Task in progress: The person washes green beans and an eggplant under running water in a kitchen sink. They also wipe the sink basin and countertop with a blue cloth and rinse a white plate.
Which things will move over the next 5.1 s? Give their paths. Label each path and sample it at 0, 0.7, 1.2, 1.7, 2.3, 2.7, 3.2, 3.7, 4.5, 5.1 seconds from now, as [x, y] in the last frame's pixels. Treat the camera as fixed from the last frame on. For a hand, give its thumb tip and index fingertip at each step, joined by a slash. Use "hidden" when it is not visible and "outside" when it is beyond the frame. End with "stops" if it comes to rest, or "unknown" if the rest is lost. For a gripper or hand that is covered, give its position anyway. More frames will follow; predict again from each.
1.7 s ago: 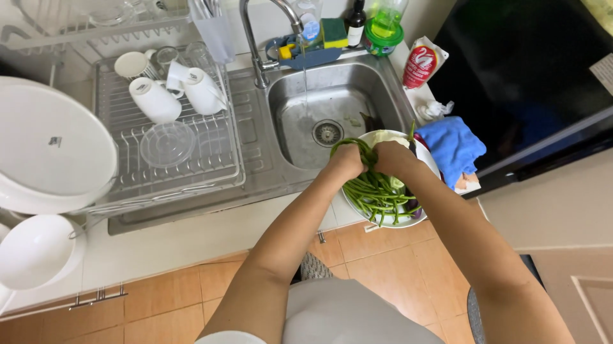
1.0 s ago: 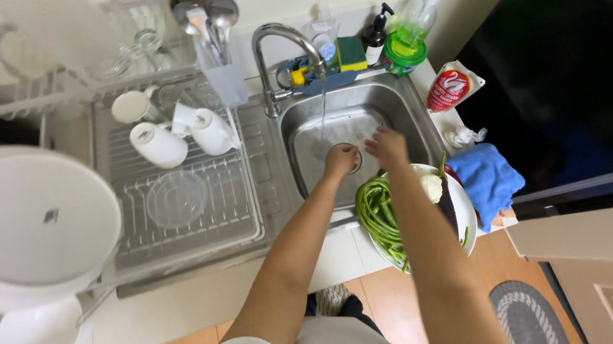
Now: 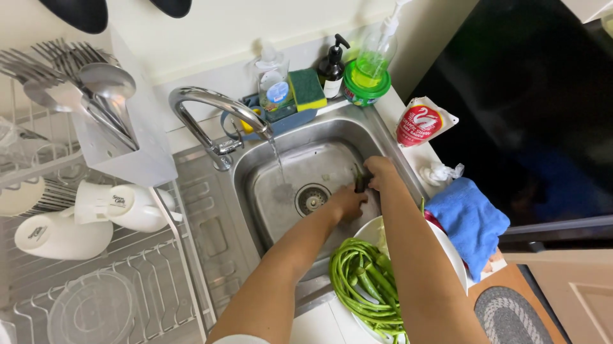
purple eggplant: [361, 182] [302, 184] [280, 190] [302, 171] [286, 156] [313, 164] [385, 205] [462, 260] [457, 272] [457, 272]
left hand: [362, 210]/[366, 198] [309, 172]/[298, 164] [285, 186]/[285, 187] [291, 157]/[293, 148] [296, 166]/[289, 156] [300, 172]/[302, 163] [381, 226]/[374, 198] [458, 279]/[457, 260] [405, 267]/[401, 253] [298, 167]/[300, 160]
right hand: [365, 163]/[369, 166] [319, 178]/[319, 176] [284, 165]/[286, 170] [303, 160]/[298, 156] [281, 133]/[283, 132] [316, 165]/[312, 171] [384, 197]/[382, 202] [453, 256]/[460, 261] [438, 251]/[445, 249] [306, 178]/[302, 175]

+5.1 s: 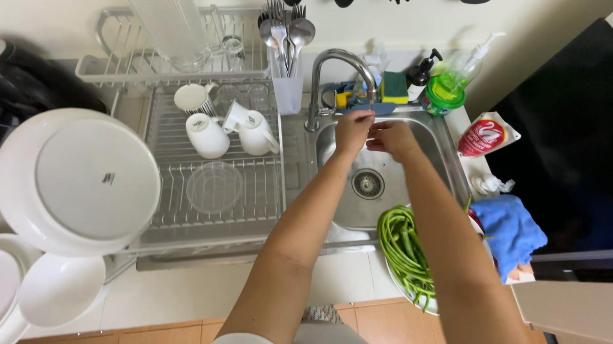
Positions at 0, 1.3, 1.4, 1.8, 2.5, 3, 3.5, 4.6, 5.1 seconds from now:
thick green okra pod: hidden hidden hidden hidden hidden [450, 244] [467, 234] hidden [464, 246]
left hand: [371, 117]/[373, 114] [375, 139]/[380, 135] [387, 162]/[395, 154] [414, 184]/[413, 181] [452, 221]/[455, 214] [450, 223]/[453, 218] [446, 231]/[450, 225] [453, 242]/[461, 232] [412, 240]/[416, 227]
right hand: [371, 134]/[368, 133] [368, 123]/[374, 123] [373, 143]/[382, 135] [409, 168]/[401, 173] [469, 232]/[468, 224] [449, 245]/[454, 233] [467, 248]/[474, 235] [460, 249]/[461, 236] [416, 257]/[414, 239]

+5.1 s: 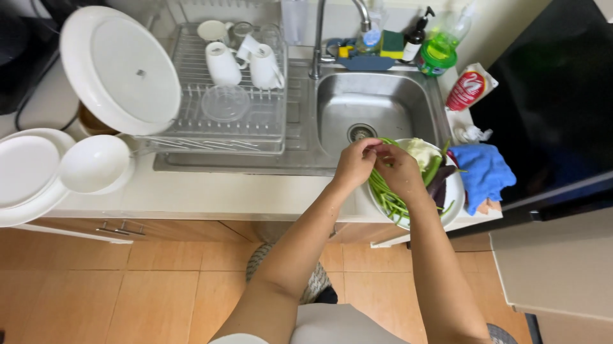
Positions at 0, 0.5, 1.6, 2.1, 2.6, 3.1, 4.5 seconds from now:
left hand: [374, 151]/[378, 141] [264, 144]/[269, 137] [316, 114]/[321, 114] [345, 89]/[348, 84] [343, 51]/[336, 45] [346, 52]/[339, 45] [459, 133]/[461, 133]
right hand: [375, 162]/[375, 149] [270, 154]/[274, 147] [330, 116]/[328, 116] [359, 82]/[351, 80] [354, 71]/[345, 72] [355, 74]/[348, 73] [454, 150]/[459, 155]

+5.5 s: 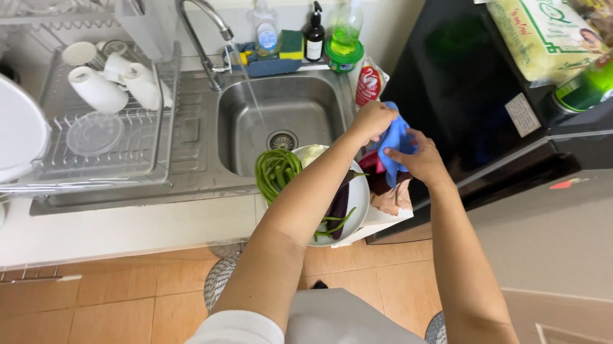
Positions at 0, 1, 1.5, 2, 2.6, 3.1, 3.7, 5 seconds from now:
blue cloth: [396, 143] [448, 105] [331, 75] [255, 94] [241, 78] [259, 82] [246, 104] [257, 77]
left hand: [395, 114]/[393, 119] [430, 77]/[441, 81] [301, 54]/[308, 53] [255, 70]/[253, 65] [227, 62]/[229, 64] [253, 89]/[254, 90] [251, 74]/[253, 80] [272, 69]/[251, 71]
right hand: [385, 152]/[407, 130] [467, 118]/[467, 105] [355, 77]/[358, 79] [255, 65]/[265, 60] [252, 85]/[259, 85] [276, 66]/[274, 57] [269, 73]/[264, 82] [284, 72]/[275, 81]

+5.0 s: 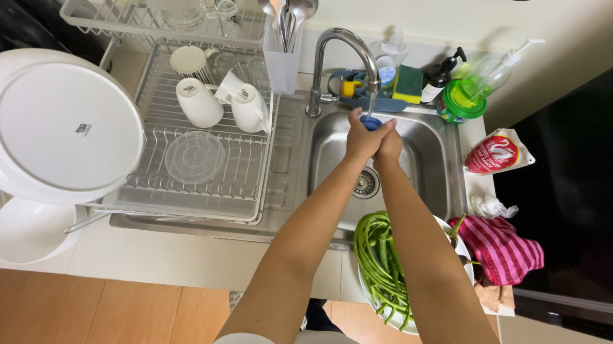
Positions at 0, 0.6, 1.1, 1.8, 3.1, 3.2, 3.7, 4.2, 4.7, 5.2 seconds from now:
blue cloth: [371, 124] [363, 138] [356, 149] [366, 127] [364, 135] [368, 135] [362, 129] [346, 135] [359, 143] [366, 146]
left hand: [393, 122]/[362, 112] [355, 117]/[358, 122] [359, 123]/[363, 109] [358, 129]/[357, 127] [366, 121]/[362, 115] [366, 123]/[366, 116] [353, 111]/[355, 123] [342, 84]/[331, 73] [345, 103]/[340, 100] [375, 142]/[374, 135]
right hand: [395, 118]/[377, 122] [365, 114]/[362, 121] [358, 119]/[365, 107] [376, 122]/[374, 108] [380, 120]/[365, 127] [385, 116]/[362, 122] [365, 124]/[356, 126] [355, 113]/[364, 123] [362, 123]/[368, 129] [370, 142]/[359, 144]

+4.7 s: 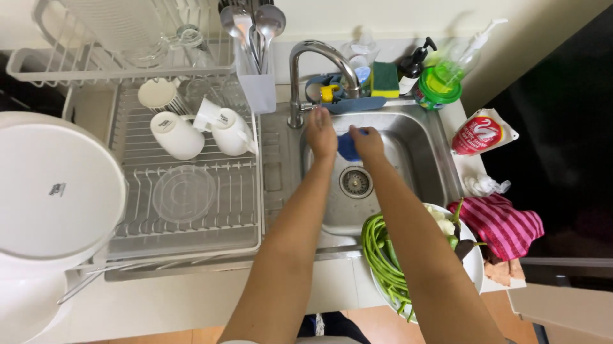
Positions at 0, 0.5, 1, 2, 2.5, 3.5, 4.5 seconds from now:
blue cloth: [349, 145] [359, 149] hidden hidden [342, 180] [330, 284] [284, 305]
left hand: [329, 109]/[323, 106] [368, 144]/[366, 137] [353, 134]/[360, 146] [337, 142]/[346, 161] [328, 150]/[333, 157] [302, 281]/[297, 275] [287, 288]/[290, 278]
right hand: [349, 125]/[355, 130] [361, 143]/[349, 147] [360, 154]/[348, 150] [360, 161]/[347, 162] [351, 158]/[337, 161] [336, 273]/[349, 263] [314, 318]/[320, 283]

